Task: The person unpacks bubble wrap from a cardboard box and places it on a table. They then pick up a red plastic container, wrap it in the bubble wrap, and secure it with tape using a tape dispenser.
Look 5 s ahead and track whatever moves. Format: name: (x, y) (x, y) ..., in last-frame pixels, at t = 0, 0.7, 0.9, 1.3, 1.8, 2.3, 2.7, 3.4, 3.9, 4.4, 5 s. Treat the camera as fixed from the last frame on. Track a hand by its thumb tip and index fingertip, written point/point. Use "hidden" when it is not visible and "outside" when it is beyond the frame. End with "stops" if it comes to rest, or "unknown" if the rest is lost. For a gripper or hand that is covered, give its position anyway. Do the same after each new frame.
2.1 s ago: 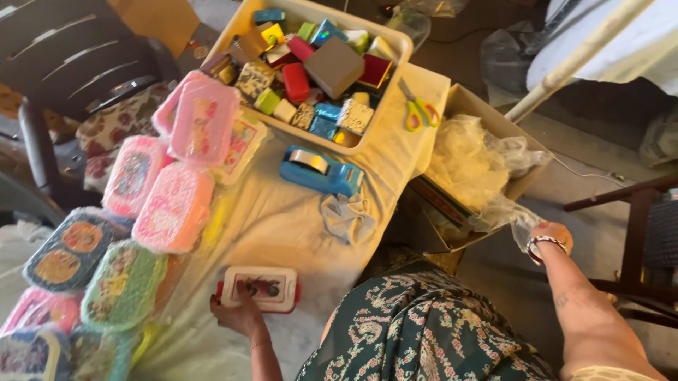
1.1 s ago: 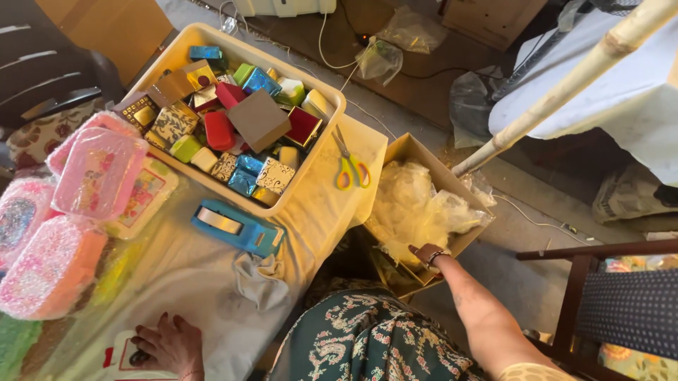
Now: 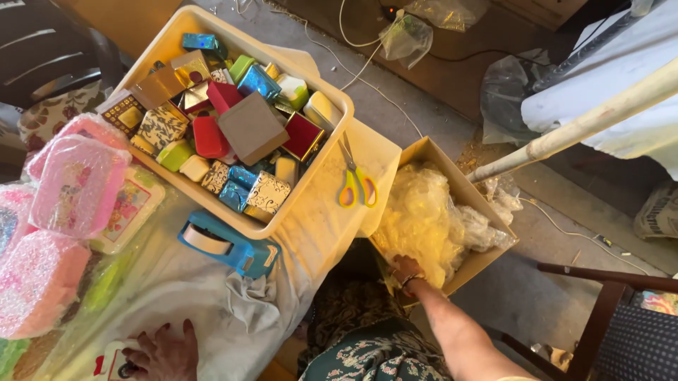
Citizen cardboard box: (443, 217) (443, 217) (443, 217) (438, 220) (493, 289) (522, 224) (341, 152) (254, 175) (242, 189) (249, 215) (270, 195)
heap of bubble wrap: (429, 220) (429, 220) (429, 220) (429, 220) (550, 294) (594, 203) (374, 150) (299, 170) (310, 161) (320, 170) (330, 164)
left hand: (190, 323)/(165, 326) (186, 326)/(161, 327) (182, 326)/(158, 328) (168, 329)/(145, 335) (161, 337)/(139, 335) (156, 354)/(128, 347) (150, 348)/(122, 338) (139, 375)/(98, 327) (153, 376)/(112, 352) outside/(108, 359) (179, 259)/(156, 220)
right hand: (387, 268)/(393, 258) (414, 226)/(426, 218) (387, 242)/(395, 236) (392, 270)/(401, 272) (480, 299)/(498, 287) (555, 290)/(559, 286) (313, 329)/(321, 323) (258, 347)/(250, 333) (251, 178)/(251, 167) (237, 283)/(188, 265) (264, 142)/(254, 124)

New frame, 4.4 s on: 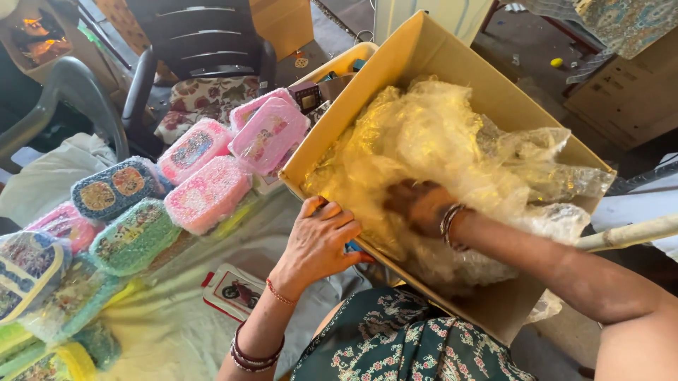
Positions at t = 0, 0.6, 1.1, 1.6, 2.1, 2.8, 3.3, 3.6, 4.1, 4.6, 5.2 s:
heap of bubble wrap: (440, 180) (455, 176) (462, 168) (453, 169) (453, 179) (459, 158) (446, 158) (474, 141) (446, 171) (453, 163) (450, 155)
left hand: (366, 262)/(353, 235) (384, 195)/(376, 166) (393, 186)/(400, 177) (362, 87)/(370, 71) (392, 189)/(431, 145) (367, 130)/(385, 101) (354, 136)/(371, 123) (364, 131)/(377, 93) (356, 165)/(388, 125) (358, 148)/(376, 132) (350, 139)/(368, 112)
right hand: (401, 229)/(377, 204) (473, 135)/(477, 122) (505, 136)/(511, 115) (506, 128)/(514, 111) (465, 147)/(462, 119) (393, 243)/(357, 210) (381, 201)/(364, 164) (402, 182)/(394, 151) (406, 162)/(392, 140) (398, 249)/(361, 229) (429, 199)/(421, 183)

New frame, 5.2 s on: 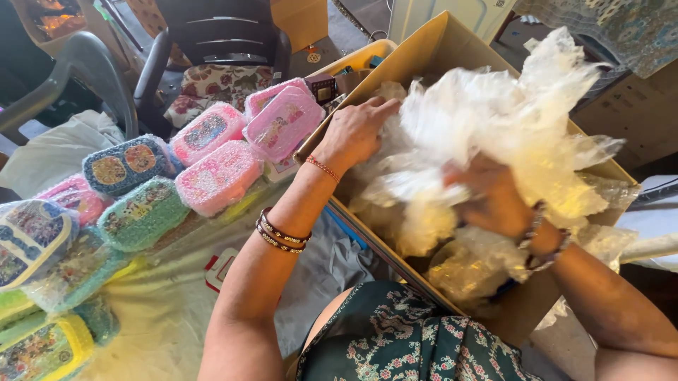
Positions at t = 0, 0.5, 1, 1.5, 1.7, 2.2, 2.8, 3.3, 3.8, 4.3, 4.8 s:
heap of bubble wrap: (487, 153) (478, 178) (511, 184) stops
small bubble wrap piece: hidden hidden (397, 107) (396, 108) (370, 118) (368, 149) (442, 128) hidden hidden hidden hidden
white bubble wrap pouch: hidden hidden hidden hidden hidden hidden hidden (471, 120) (365, 79) (425, 154) (439, 161)
left hand: (373, 133)/(395, 106) (378, 144)/(397, 132) (379, 142)/(406, 121) (388, 100)/(406, 59) (373, 76)/(360, 29) (296, 71)/(265, 28) (450, 200)/(486, 142) (426, 120)/(417, 115) (401, 101)/(396, 82) (394, 115)/(387, 87) (402, 125)/(390, 104)
right hand: (448, 199)/(443, 183) (434, 199)/(451, 187) (487, 204)/(514, 159) (438, 242)/(444, 174) (438, 239)/(439, 178) (436, 240)/(429, 185) (436, 235)/(427, 190) (435, 238)/(423, 176) (437, 231)/(427, 175) (463, 205)/(458, 171) (480, 164)/(478, 147)

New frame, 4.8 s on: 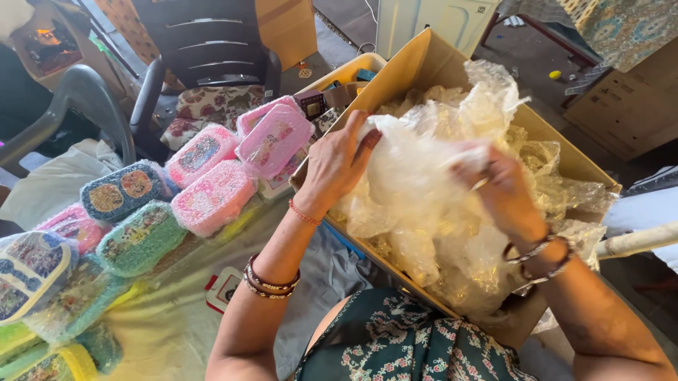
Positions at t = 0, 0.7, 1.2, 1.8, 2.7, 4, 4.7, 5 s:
Citizen cardboard box: (447, 188) (447, 188) (438, 188) (483, 211) (601, 350) (483, 287) stops
heap of bubble wrap: (466, 201) (466, 201) (452, 191) (482, 211) (600, 348) (464, 284) stops
white bubble wrap pouch: (418, 169) (408, 148) (371, 110) (348, 72) (499, 240) (443, 245) (358, 180) (335, 210)
left hand: (378, 138)/(365, 118) (404, 185)/(391, 155) (391, 157)/(380, 129) (353, 109)/(349, 93) (494, 253)/(493, 250) (436, 237)/(435, 235) (354, 192)/(361, 188) (328, 223)/(332, 219)
right hand: (459, 168)/(456, 152) (442, 215)/(432, 169) (546, 245)/(557, 227) (578, 309)/(565, 300) outside (486, 272)/(489, 249) (505, 272)/(519, 270) (455, 303)/(467, 298)

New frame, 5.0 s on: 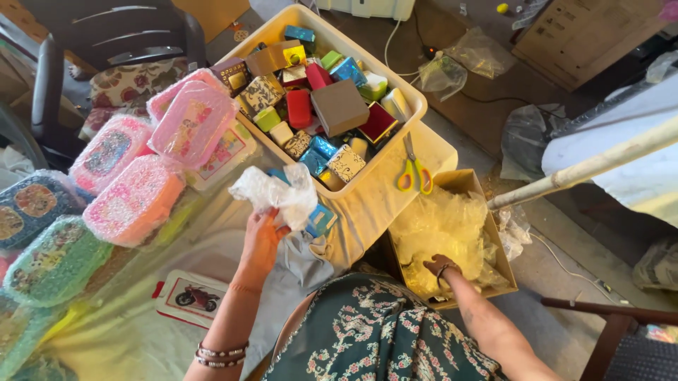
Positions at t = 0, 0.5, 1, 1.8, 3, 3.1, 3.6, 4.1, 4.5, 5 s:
white bubble wrap pouch: (278, 193) (282, 197) (255, 220) (234, 232) (206, 251) (195, 255) (193, 256) (255, 241) (240, 242) (196, 281)
left hand: (272, 209)/(276, 203) (276, 212)/(280, 205) (251, 233)/(254, 222) (231, 244)/(234, 233) (203, 265)/(202, 255) (194, 268)/(194, 258) (192, 270)/(193, 258) (260, 255)/(260, 234) (223, 254)/(222, 246) (202, 274)/(186, 257)
right hand: (421, 263)/(433, 256) (413, 220)/(421, 229) (393, 153)/(385, 146) (355, 191)/(353, 194) (375, 190)/(365, 182) (376, 197)/(366, 188) (370, 207)/(367, 206) (271, 244)/(265, 224) (287, 221)/(283, 214) (214, 306)/(218, 275)

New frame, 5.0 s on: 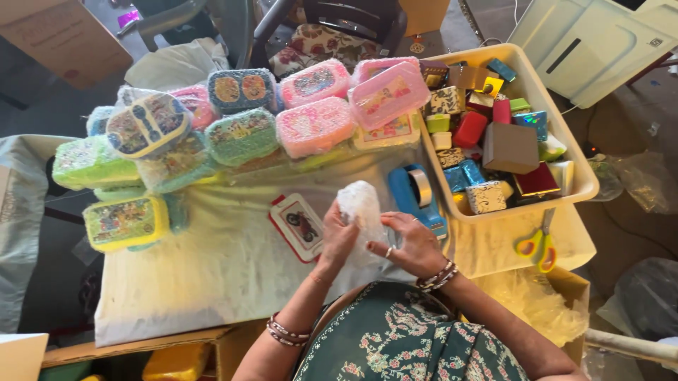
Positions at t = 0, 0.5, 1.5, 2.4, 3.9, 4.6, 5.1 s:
white bubble wrap pouch: (361, 215) (338, 223) (314, 223) (318, 244) (367, 255) (546, 375) outside
left hand: (363, 213)/(360, 192) (327, 227)/(312, 188) (259, 177)/(262, 180) (303, 203)/(308, 213) (362, 255)/(373, 240) (419, 278)/(421, 266) (423, 257)/(423, 255)
right hand: (373, 243)/(380, 222) (358, 221)/(358, 218) (376, 243)/(362, 236) (341, 233)/(345, 231) (366, 283)/(399, 235) outside outside

